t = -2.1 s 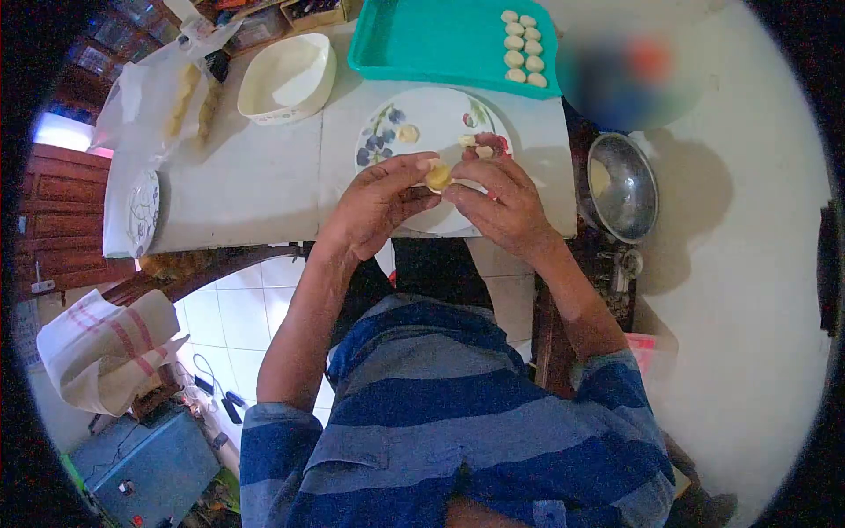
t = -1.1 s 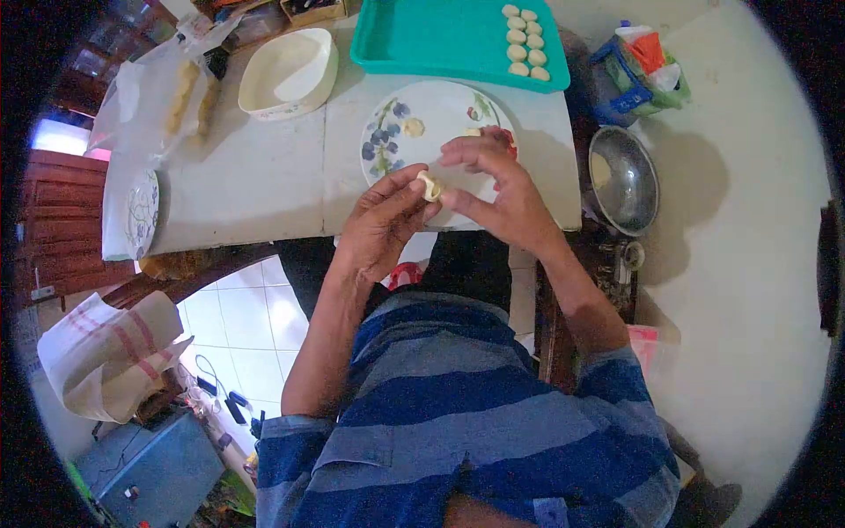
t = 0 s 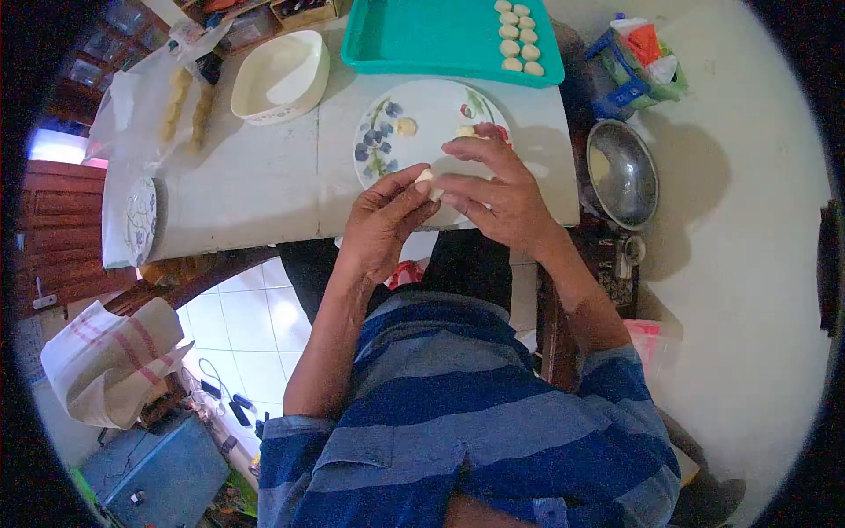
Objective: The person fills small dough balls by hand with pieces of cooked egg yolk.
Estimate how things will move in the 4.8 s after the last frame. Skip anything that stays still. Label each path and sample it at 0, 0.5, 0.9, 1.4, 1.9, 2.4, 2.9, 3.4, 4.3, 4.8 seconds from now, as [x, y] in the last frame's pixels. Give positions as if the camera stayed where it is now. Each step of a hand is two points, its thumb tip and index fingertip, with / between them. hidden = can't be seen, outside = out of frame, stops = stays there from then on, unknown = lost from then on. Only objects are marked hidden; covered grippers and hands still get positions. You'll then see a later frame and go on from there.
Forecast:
left hand: [420, 185]/[425, 170] [426, 189]/[432, 172] [436, 194]/[440, 174] [428, 194]/[428, 170] [415, 187]/[430, 175] [422, 191]/[430, 177] [422, 192]/[430, 178] [422, 190]/[429, 176] [417, 183]/[434, 170] [425, 184]/[440, 174]
right hand: [450, 198]/[442, 171] [450, 194]/[445, 179] [447, 185]/[442, 170] [439, 211]/[441, 166] [442, 200]/[444, 157] [441, 193]/[444, 161] [449, 188]/[448, 153] [444, 193]/[448, 149] [443, 203]/[445, 179] [446, 195]/[446, 174]

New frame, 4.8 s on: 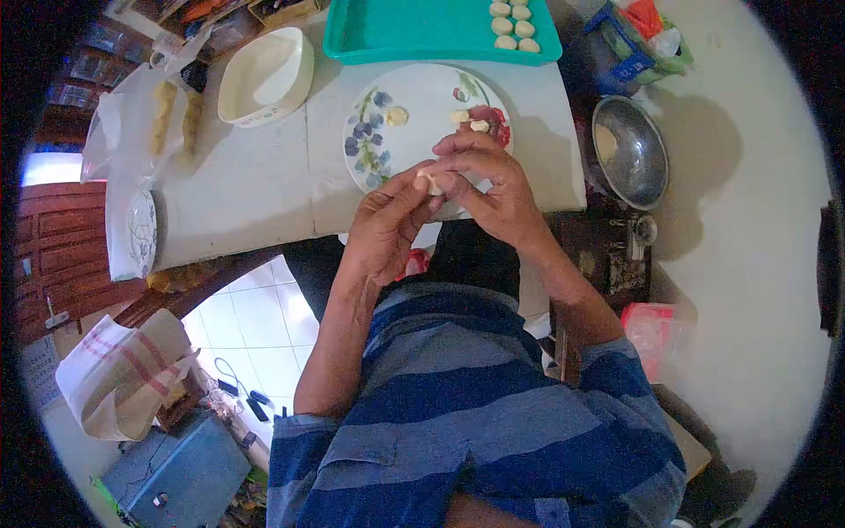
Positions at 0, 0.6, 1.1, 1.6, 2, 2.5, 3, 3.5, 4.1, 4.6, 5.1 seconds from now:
left hand: [416, 177]/[433, 164] [412, 176]/[425, 164] [412, 177]/[424, 167] [426, 182]/[434, 174] [415, 180]/[425, 170] [418, 182]/[422, 170] [418, 184]/[421, 161] [414, 181]/[424, 171] stops
right hand: [438, 187]/[437, 165] [438, 186]/[439, 171] [447, 191]/[441, 169] [443, 191]/[449, 177] [440, 190]/[442, 172] [437, 182]/[435, 159] [432, 210]/[434, 151] [433, 211]/[429, 174] [432, 209]/[428, 166] [432, 215]/[427, 163] [441, 222]/[437, 186]

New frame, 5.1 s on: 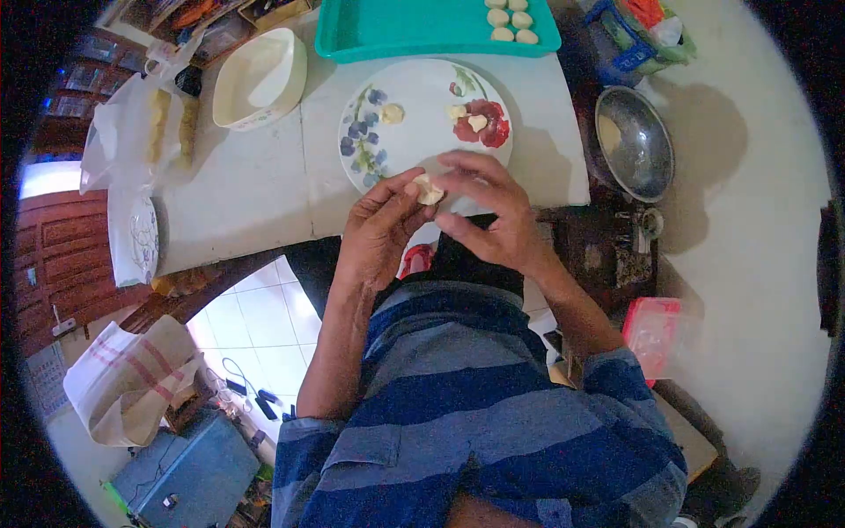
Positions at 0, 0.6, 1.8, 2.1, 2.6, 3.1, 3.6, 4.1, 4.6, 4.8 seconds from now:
right hand: [438, 221]/[433, 185] [440, 218]/[429, 173] [453, 217]/[439, 188] [441, 225]/[432, 169] [451, 223]/[440, 190] [445, 227]/[431, 192] [440, 214]/[438, 163] [446, 194]/[445, 177] stops

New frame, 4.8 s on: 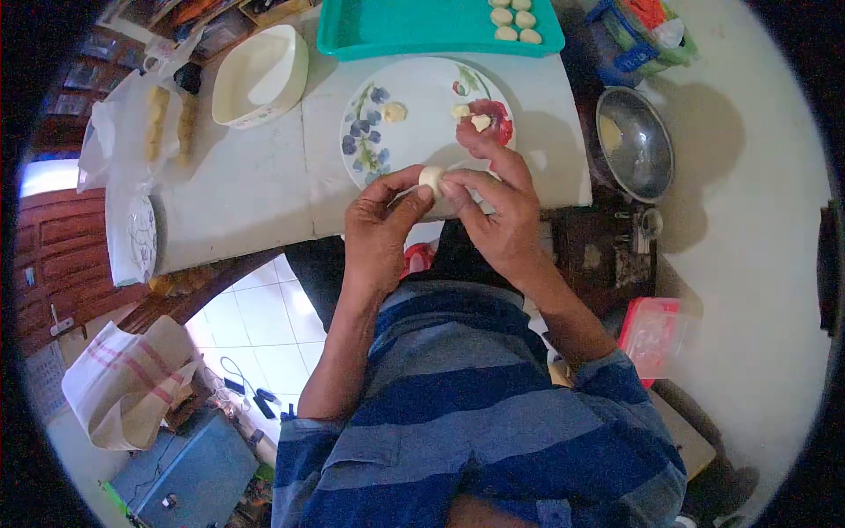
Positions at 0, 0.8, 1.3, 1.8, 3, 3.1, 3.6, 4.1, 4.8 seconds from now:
yolk-filled dough ball: [432, 182] [431, 183] [419, 179] [431, 182] [483, 21] [484, 24] [479, 36] stops
left hand: [427, 191]/[423, 173] [426, 193]/[424, 172] [404, 185]/[408, 167] [411, 187]/[420, 166] [316, 153]/[307, 141] [317, 153]/[309, 141] [317, 172]/[314, 162] [317, 153]/[310, 144] [416, 186]/[394, 149]
right hand: [450, 192]/[451, 176] [446, 189]/[449, 176] [445, 197]/[436, 171] [439, 204]/[434, 157] [484, 31]/[475, 14] [483, 34]/[474, 19] [479, 32]/[470, 28] [482, 75]/[470, 63] [428, 155]/[423, 141]

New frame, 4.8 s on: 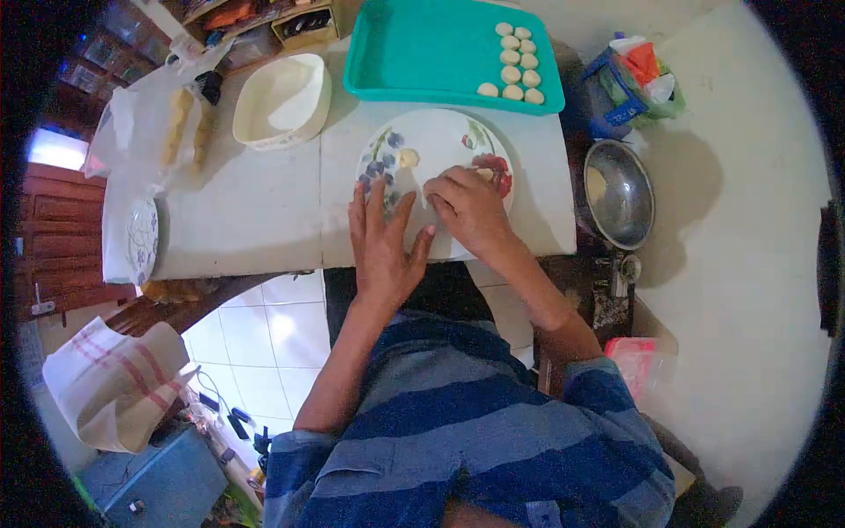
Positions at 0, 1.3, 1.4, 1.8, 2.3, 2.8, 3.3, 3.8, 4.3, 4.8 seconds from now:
left hand: [425, 229]/[409, 194] [432, 215]/[424, 177] [430, 212]/[421, 174] [436, 225]/[431, 187] [429, 233]/[421, 192] [438, 224]/[434, 186] [435, 220]/[433, 184] [433, 215]/[431, 178] [428, 208]/[424, 165] [432, 220]/[428, 179]
right hand: [436, 202]/[433, 189] [455, 215]/[455, 201] [460, 214]/[446, 193] [460, 208]/[444, 181] [455, 226]/[442, 201] [455, 218]/[453, 196] [458, 212]/[448, 184] [454, 210]/[444, 185] [451, 217]/[438, 188] [455, 208]/[447, 182]

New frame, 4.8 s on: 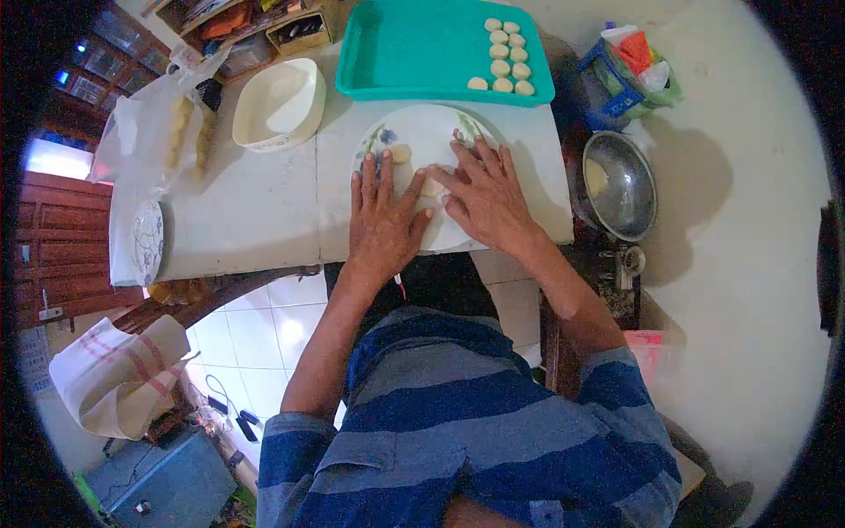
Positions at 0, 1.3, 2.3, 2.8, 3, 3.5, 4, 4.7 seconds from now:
left hand: [426, 212]/[420, 172] [426, 217]/[422, 183] [443, 221]/[437, 185] [435, 230]/[427, 194] [430, 228]/[421, 193] [425, 216]/[411, 180] [432, 210]/[421, 173] [449, 224]/[439, 185]
right hand: [447, 200]/[439, 175] [449, 214]/[447, 189] [462, 202]/[458, 182] [459, 219]/[450, 196] [458, 220]/[448, 196] [451, 209]/[443, 182] [451, 197]/[438, 174] [467, 206]/[453, 181]

